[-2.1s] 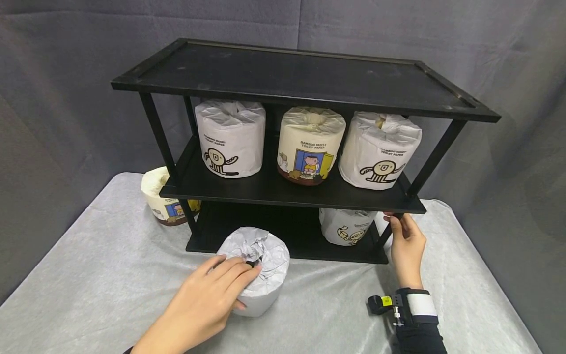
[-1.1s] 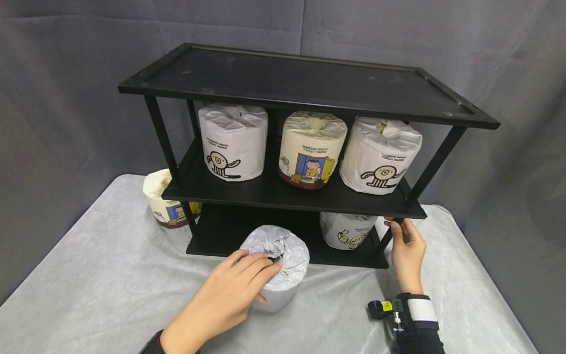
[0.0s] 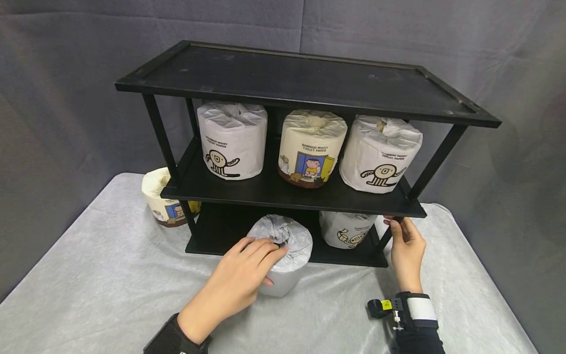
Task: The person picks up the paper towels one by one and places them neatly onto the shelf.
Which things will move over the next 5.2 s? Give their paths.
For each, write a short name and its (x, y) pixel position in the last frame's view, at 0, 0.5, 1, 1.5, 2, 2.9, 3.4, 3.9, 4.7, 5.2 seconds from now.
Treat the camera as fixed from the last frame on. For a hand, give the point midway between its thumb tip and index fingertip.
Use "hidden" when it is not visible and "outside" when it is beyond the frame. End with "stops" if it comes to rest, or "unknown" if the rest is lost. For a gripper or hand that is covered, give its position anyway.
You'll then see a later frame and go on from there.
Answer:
white wrapped toilet paper roll: (279, 255) (283, 248) (285, 244) (287, 240) (288, 235) (293, 228) stops
left hand: (280, 259) (285, 251) (287, 246) (289, 240) (292, 234) (300, 225) (303, 221) (302, 224) (291, 222) (295, 221)

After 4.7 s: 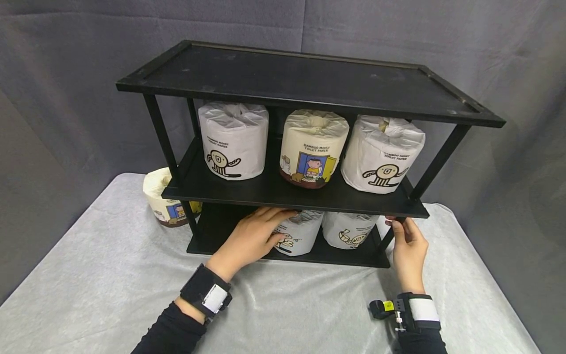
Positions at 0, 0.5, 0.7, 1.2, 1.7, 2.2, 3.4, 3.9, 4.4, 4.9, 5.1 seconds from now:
left hand: (292, 222) (297, 221) (299, 221) (302, 220) (302, 221) (296, 225) (225, 257) (189, 236) (165, 207) (175, 199) (179, 197)

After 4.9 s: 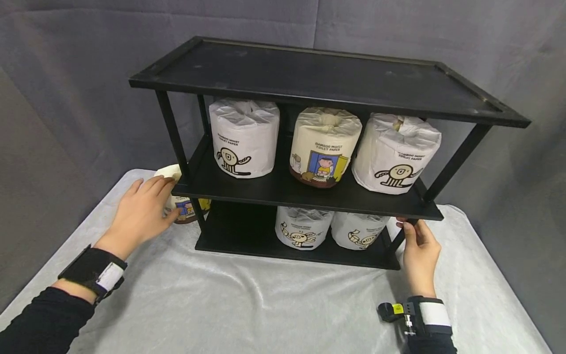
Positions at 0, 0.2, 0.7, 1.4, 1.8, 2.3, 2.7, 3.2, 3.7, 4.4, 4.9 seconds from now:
cream toilet paper roll with colorful cartoon wrapper: (181, 194) (181, 194) (182, 195) (180, 195) (178, 195) (172, 202) (167, 210) (160, 221) (163, 232) (187, 246) (203, 250)
left hand: (184, 196) (187, 195) (187, 197) (188, 197) (186, 197) (182, 205) (179, 211) (171, 223) (170, 236) (192, 250) (208, 254)

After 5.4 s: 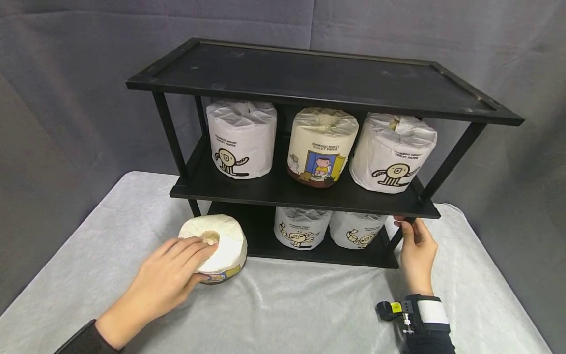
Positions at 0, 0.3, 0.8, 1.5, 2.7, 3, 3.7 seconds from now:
cream toilet paper roll with colorful cartoon wrapper: (213, 249) (225, 243) (234, 236) (239, 229) (240, 214) stops
left hand: (218, 254) (228, 247) (241, 236) (248, 227) (249, 209) stops

